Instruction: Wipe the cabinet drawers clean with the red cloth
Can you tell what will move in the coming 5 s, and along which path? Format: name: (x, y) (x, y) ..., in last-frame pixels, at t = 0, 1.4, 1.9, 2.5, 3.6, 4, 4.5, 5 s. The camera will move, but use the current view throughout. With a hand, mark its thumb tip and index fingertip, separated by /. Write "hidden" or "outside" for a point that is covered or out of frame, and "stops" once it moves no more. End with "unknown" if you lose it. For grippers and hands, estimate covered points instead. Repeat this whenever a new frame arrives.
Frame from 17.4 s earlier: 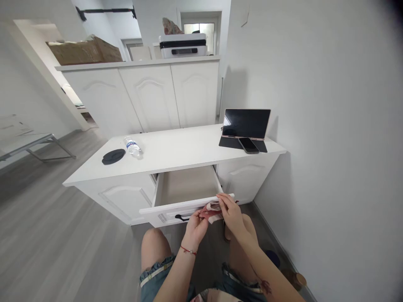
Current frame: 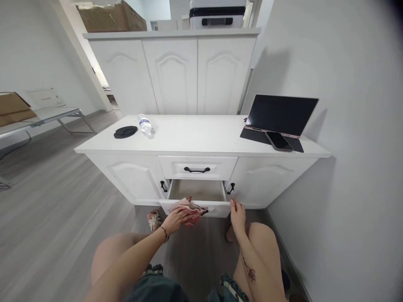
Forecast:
red patterned cloth: (189, 211) (189, 215) (209, 213) (215, 207) (179, 204) (153, 202) (148, 208) (143, 210)
left hand: (182, 220)/(196, 214) (198, 213)/(193, 212) (216, 211)/(213, 206) (214, 207)/(211, 201) (164, 206)/(160, 201) (146, 208)/(144, 199) (133, 209)/(139, 202) (125, 212)/(128, 203)
right hand: (233, 201)/(231, 200) (217, 200)/(217, 200) (218, 198)/(217, 200) (219, 194)/(218, 202) (219, 195)/(219, 202) (218, 195)/(218, 203) (200, 217)/(196, 213) (198, 214)/(194, 214)

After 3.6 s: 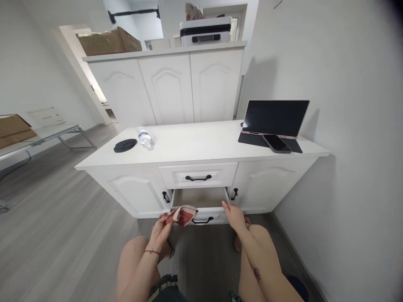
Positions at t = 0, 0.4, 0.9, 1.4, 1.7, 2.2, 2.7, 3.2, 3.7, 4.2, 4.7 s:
red patterned cloth: (183, 216) (156, 215) (151, 222) (146, 225) (144, 226) (144, 226) (144, 227) (147, 225) (156, 223) stops
white drawer with black handle: (201, 215) (200, 216) (200, 216) (201, 216) (201, 213) (201, 202) (199, 196) stops
left hand: (168, 218)/(164, 213) (149, 223)/(147, 212) (137, 225)/(142, 216) (128, 229)/(131, 219) (126, 230)/(129, 220) (126, 229)/(129, 219) (125, 229)/(132, 217) (129, 227)/(134, 216) (138, 225)/(140, 216) stops
right hand: (223, 203)/(224, 210) (223, 203)/(223, 211) (205, 227)/(201, 223) (203, 225)/(199, 224) (203, 221)/(199, 221) (202, 209)/(200, 208) (201, 201)/(199, 200) (199, 206)/(197, 198) (209, 253)/(203, 246) (208, 189)/(207, 182) (201, 184)/(200, 181)

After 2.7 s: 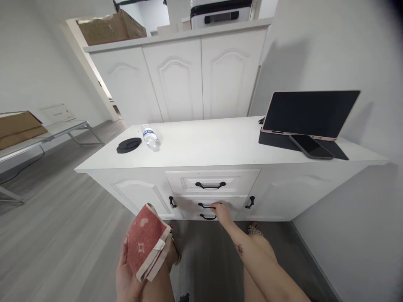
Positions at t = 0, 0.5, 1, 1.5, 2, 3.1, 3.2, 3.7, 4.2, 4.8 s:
red patterned cloth: (148, 242) (152, 240) (161, 240) (163, 241) (160, 240) (136, 251) (135, 251) (136, 247) (120, 238) (170, 199)
white drawer with black handle: (211, 182) (211, 182) (211, 182) (211, 182) (210, 184) (215, 217) (215, 219) (216, 239) (214, 236) (214, 239)
left hand: (127, 245)/(135, 231) (131, 242)/(137, 231) (142, 240)/(144, 232) (144, 240)/(146, 231) (142, 241)/(144, 231) (117, 258)/(123, 246) (115, 259)/(120, 246) (117, 252)/(125, 243) (99, 247)/(102, 234) (155, 186)/(162, 175)
right hand: (212, 208)/(210, 207) (210, 216)/(207, 206) (222, 273)/(215, 264) (224, 201)/(221, 191) (214, 193)/(212, 189) (220, 237)/(217, 229) (221, 241)/(218, 233) (222, 264)/(220, 254) stops

